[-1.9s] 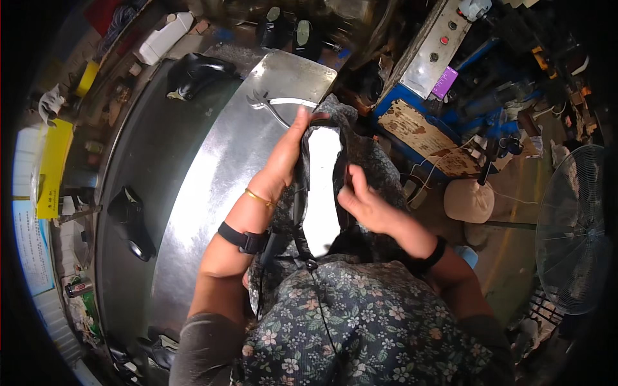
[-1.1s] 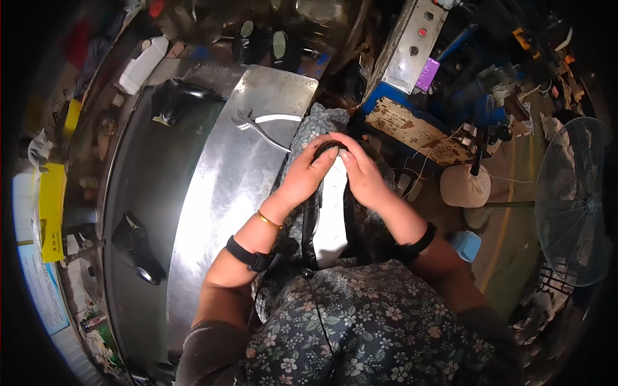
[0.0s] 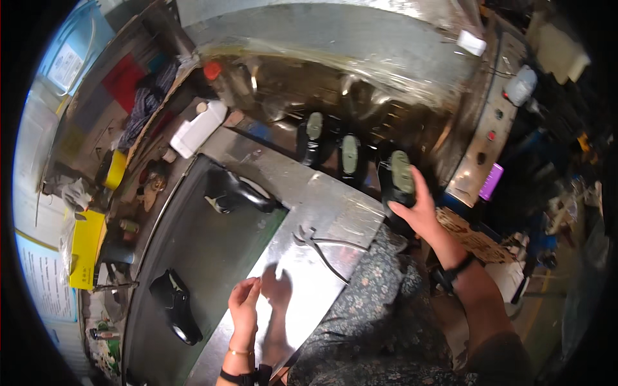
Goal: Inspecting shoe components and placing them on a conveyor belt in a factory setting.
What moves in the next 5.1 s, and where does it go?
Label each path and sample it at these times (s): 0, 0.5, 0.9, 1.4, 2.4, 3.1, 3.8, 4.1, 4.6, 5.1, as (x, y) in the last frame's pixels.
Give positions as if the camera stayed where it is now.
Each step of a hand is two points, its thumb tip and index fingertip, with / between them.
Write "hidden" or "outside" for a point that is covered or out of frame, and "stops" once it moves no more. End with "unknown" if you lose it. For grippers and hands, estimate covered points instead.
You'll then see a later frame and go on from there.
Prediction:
black leather shoe on a last with white insole: (397, 181) (353, 150) stops
black leather shoe on a last with white insole: (237, 193) (226, 194) (294, 300) (372, 339) (373, 306) (371, 310) (366, 314) (366, 317) (393, 327) (403, 313)
left hand: (257, 286)/(256, 280) (253, 204)/(218, 203) (298, 341)/(283, 291) (389, 318)/(362, 260) (263, 321)/(243, 298) outside outside (319, 342)/(285, 299) (394, 305)/(380, 274) (400, 295)/(389, 262)
right hand: (393, 202)/(410, 167) (397, 235)/(395, 220) (420, 244)/(409, 216) (386, 305)/(377, 272) (397, 254)/(390, 240) (384, 257)/(379, 244) (376, 265)/(372, 250) (380, 268)/(375, 253) (397, 285)/(391, 273) (418, 257)/(413, 248)

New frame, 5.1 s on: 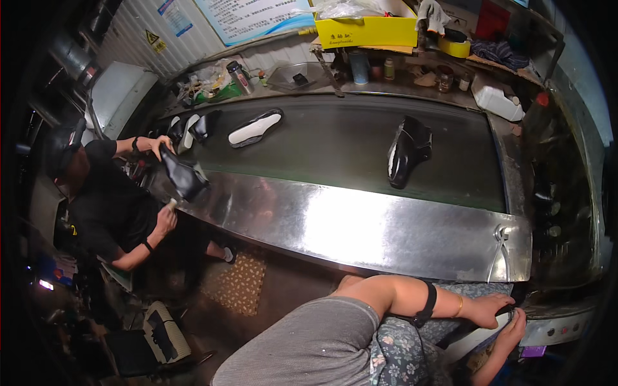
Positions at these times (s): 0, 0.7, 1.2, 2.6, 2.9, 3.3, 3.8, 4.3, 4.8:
black leather shoe on a last with white insole: (475, 336) (454, 334) (466, 338) (469, 318) (470, 321) (467, 326) (467, 324) (458, 315) (458, 308)
left hand: (491, 324)/(509, 301) (480, 322)/(492, 302) (486, 320)/(500, 303) (506, 293)/(506, 286) (516, 292)/(512, 302) (505, 307)/(503, 308) (502, 310)/(502, 307) (495, 287)/(497, 275) (467, 286)/(471, 272)
right hand: (518, 317)/(519, 311) (471, 329)/(456, 323) (476, 331)/(484, 331) (484, 318)/(487, 311) (491, 321)/(496, 311) (507, 314)/(504, 302) (495, 320)/(507, 307) (433, 331)/(454, 322) (449, 326)/(458, 316)

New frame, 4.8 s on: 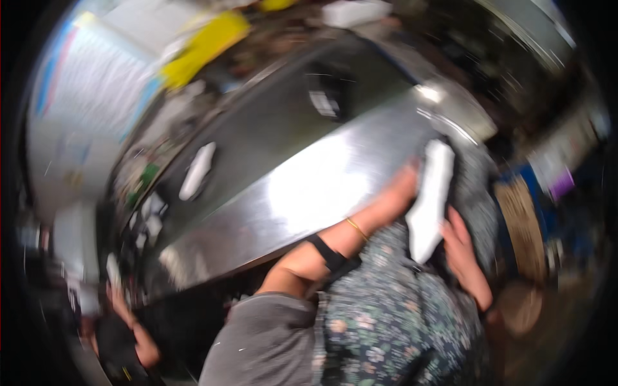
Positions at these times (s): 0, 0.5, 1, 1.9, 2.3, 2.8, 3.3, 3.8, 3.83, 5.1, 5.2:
black leather shoe on a last with white insole: (432, 200) (435, 189) (434, 188) (471, 91) (464, 70) stops
black leather shoe on a last with white insole: (326, 95) (326, 95) (326, 95) (326, 95) (326, 95) (359, 83) (494, 192) (467, 200) (470, 199) (503, 201) (505, 202)
left hand: (419, 174)/(418, 160) (433, 175)/(435, 163) (430, 190)/(423, 161) (362, 155)/(349, 136) (357, 123)/(335, 114) (349, 101)/(351, 101) (441, 160)/(447, 146) (470, 195)/(474, 147) (470, 193)/(474, 147) (472, 186)/(475, 165) (470, 171)/(477, 159)
right hand: (442, 221)/(447, 207) (450, 198)/(437, 192) (450, 197)/(431, 191) (496, 91)/(493, 89) (449, 176)/(447, 168) (458, 205)/(456, 201) (538, 161)/(534, 144) (468, 176)/(473, 160) (469, 176)/(474, 160) (464, 218)/(475, 202) (469, 220)/(478, 205)

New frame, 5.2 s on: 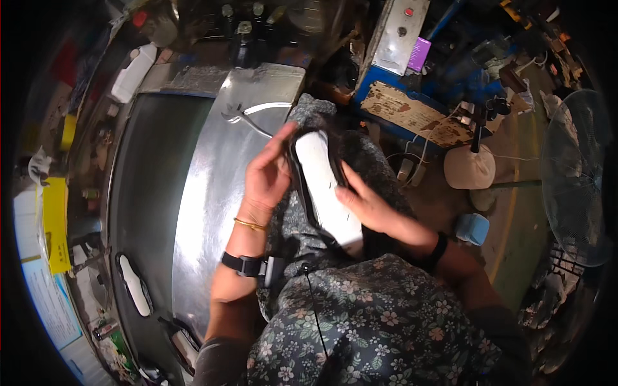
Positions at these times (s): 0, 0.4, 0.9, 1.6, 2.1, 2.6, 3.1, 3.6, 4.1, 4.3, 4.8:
black leather shoe on a last with white insole: (326, 191) (290, 189) (301, 188) (299, 199) (284, 201) (350, 211) (223, 46) (244, 46) stops
black leather shoe on a last with white insole: (183, 345) (183, 345) (183, 345) (183, 345) (183, 345) (183, 345) (183, 345) (183, 345) (183, 345) (183, 345) (191, 334)
left hand: (297, 149)/(301, 126) (272, 155)/(264, 162) (267, 164)/(274, 150) (279, 138)/(280, 120) (299, 172)/(273, 131) (303, 194)/(302, 173) (167, 283)/(123, 278) outside (207, 262)/(178, 248) (185, 302)/(151, 297) (211, 338)/(201, 353)
right hand: (338, 186)/(341, 158) (295, 183)/(314, 150) (315, 189)/(322, 158) (296, 122)/(283, 121) (295, 155)/(276, 134) (405, 165)/(380, 172) (223, 33)/(226, 17) (299, 168)/(296, 168) (298, 163)/(293, 160) stops

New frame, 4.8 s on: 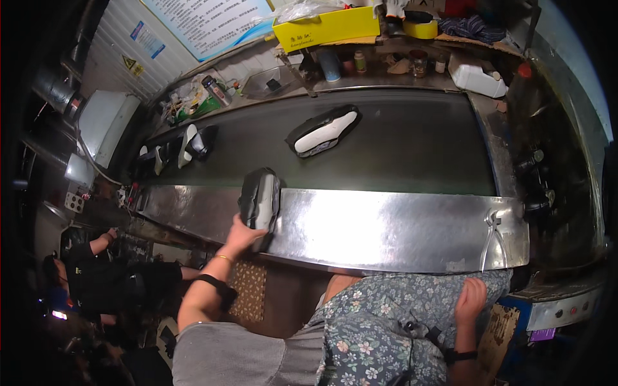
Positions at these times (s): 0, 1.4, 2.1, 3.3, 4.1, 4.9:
black leather shoe on a last with white insole: (260, 205) (475, 301) (460, 344) (454, 327) (453, 314) (453, 314)
left hand: (265, 231)/(239, 216) (408, 330)/(445, 278) (512, 300)/(502, 314) (485, 313)/(496, 292) (481, 279)/(471, 278) (421, 315)/(430, 288)
right hand: (467, 287)/(467, 283) (523, 312)/(528, 294) (473, 351)/(499, 326) (477, 319)/(485, 314) (464, 323)/(470, 310) (454, 325)/(468, 312)

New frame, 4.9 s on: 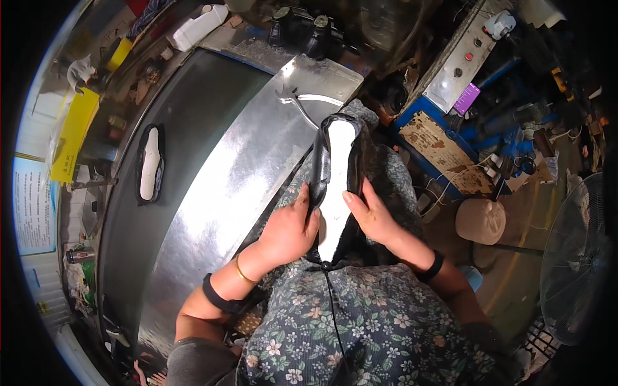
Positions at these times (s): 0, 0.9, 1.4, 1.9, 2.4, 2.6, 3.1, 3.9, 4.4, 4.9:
black leather shoe on a last with white insole: (337, 188) (329, 182) (330, 191) (336, 187) (338, 193) (366, 203) (400, 188) (316, 33) stops
black leather shoe on a last with white insole: (150, 163) (150, 163) (150, 163) (150, 163) (150, 163) (150, 163) (150, 163) (168, 135) (180, 120) (252, 137)
left hand: (312, 222)/(295, 196) (322, 148)/(309, 157) (315, 113)/(335, 126) (343, 136)/(345, 126) (357, 164)/(348, 132) (390, 191)/(390, 141) (306, 167)/(303, 150) (169, 151)/(148, 143) (194, 129)/(178, 115) (278, 195)/(232, 128)
right hand: (346, 195)/(349, 171) (340, 194)/(358, 171) (382, 133)/(362, 137) (358, 124)/(340, 122) (357, 155)/(358, 123) (406, 137)/(390, 130) (463, 192)/(443, 181) (351, 89)/(348, 81) (426, 207)/(427, 202) (353, 179)/(376, 103)

